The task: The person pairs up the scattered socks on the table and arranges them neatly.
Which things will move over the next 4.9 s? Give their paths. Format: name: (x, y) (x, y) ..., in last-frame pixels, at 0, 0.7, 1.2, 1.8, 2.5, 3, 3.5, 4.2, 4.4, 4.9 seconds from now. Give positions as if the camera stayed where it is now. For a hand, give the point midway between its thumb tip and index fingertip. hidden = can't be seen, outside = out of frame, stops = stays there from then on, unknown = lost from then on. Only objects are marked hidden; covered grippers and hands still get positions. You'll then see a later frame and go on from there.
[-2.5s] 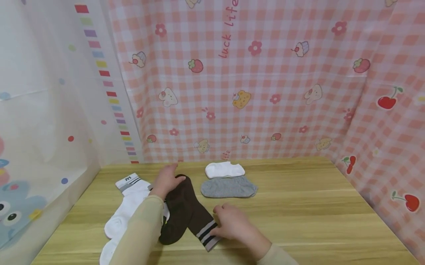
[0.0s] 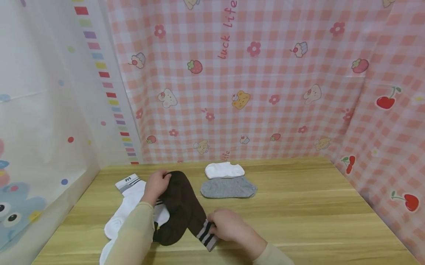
brown sock with striped gray cuff: (190, 210) (177, 204) (172, 202) (161, 205) (159, 215) (160, 210) (165, 198) (177, 191) (181, 189) (196, 184)
left hand: (171, 175) (154, 168) (146, 165) (132, 172) (126, 190) (123, 189) (124, 181) (131, 174) (134, 173) (149, 171)
right hand: (210, 225) (202, 226) (200, 228) (195, 231) (195, 232) (198, 216) (204, 199) (219, 182) (225, 178) (240, 171)

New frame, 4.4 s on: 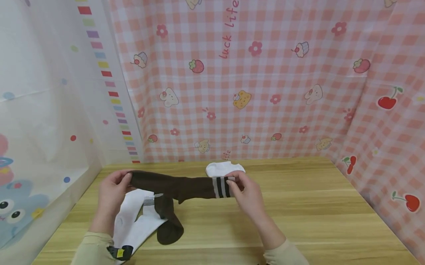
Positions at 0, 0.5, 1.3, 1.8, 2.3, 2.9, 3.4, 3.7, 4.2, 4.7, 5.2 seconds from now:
brown sock with striped gray cuff: (182, 188) (197, 183) (211, 185) (220, 195) (226, 202) (230, 210) (231, 212) (232, 211) (235, 212) (236, 211) (232, 213)
left hand: (136, 171) (150, 170) (167, 171) (178, 176) (187, 184) (190, 193) (189, 197) (189, 200) (190, 201) (194, 197) (194, 190)
right hand: (225, 177) (241, 170) (255, 167) (259, 171) (263, 178) (263, 185) (264, 188) (265, 188) (267, 191) (268, 190) (267, 185)

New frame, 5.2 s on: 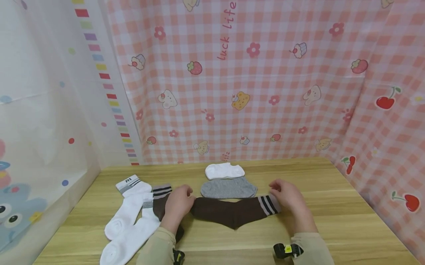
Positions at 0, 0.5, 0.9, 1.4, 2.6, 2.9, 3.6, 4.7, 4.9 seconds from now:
left hand: (193, 191) (195, 189) (189, 183) (177, 182) (159, 208) (161, 214) (163, 225) stops
right hand: (266, 186) (258, 182) (254, 179) (242, 180) (216, 190) (209, 189) (195, 188) (174, 198) (172, 198)

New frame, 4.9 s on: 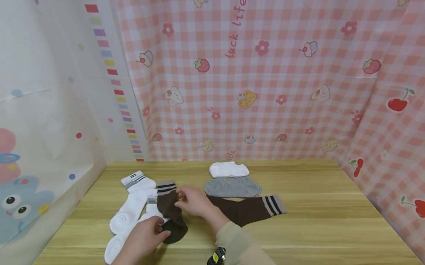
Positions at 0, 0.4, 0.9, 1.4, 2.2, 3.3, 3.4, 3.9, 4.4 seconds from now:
left hand: (168, 223) (167, 225) (167, 228) (164, 229) (148, 210) (138, 215) (138, 215) (137, 217) (136, 220)
right hand: (177, 195) (173, 196) (174, 199) (179, 193) (185, 193) (188, 201) (189, 197) (190, 183) (190, 182)

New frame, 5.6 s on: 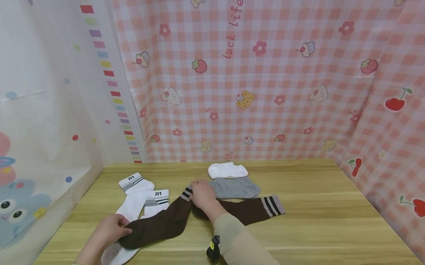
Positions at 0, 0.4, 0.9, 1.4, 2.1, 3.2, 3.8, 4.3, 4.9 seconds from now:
brown sock with striped gray cuff: (167, 224) (167, 224) (167, 224) (167, 224) (167, 222) (176, 211) (188, 203) (200, 200) (219, 201)
left hand: (133, 224) (133, 225) (133, 224) (133, 224) (130, 212) (137, 200) (148, 192) (160, 189) (178, 187)
right hand: (192, 190) (192, 191) (187, 194) (183, 185) (185, 181) (206, 177) (225, 172) (240, 170) (256, 172)

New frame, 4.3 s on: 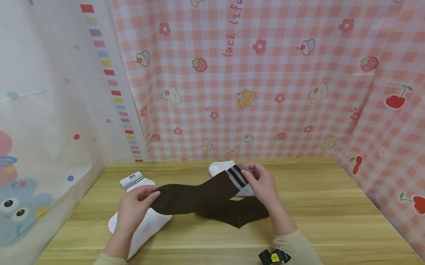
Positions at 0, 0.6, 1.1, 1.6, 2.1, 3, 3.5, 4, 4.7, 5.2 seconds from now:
brown sock with striped gray cuff: (201, 198) (219, 199) (231, 204) (236, 210) stops
left hand: (161, 188) (179, 185) (192, 188) (198, 191) (199, 195) (199, 195) (198, 194) (194, 193) (210, 195) (228, 217)
right hand: (240, 168) (256, 170) (267, 176) (271, 186) (271, 192) (273, 195) (273, 195) (274, 195) (267, 189) (257, 201)

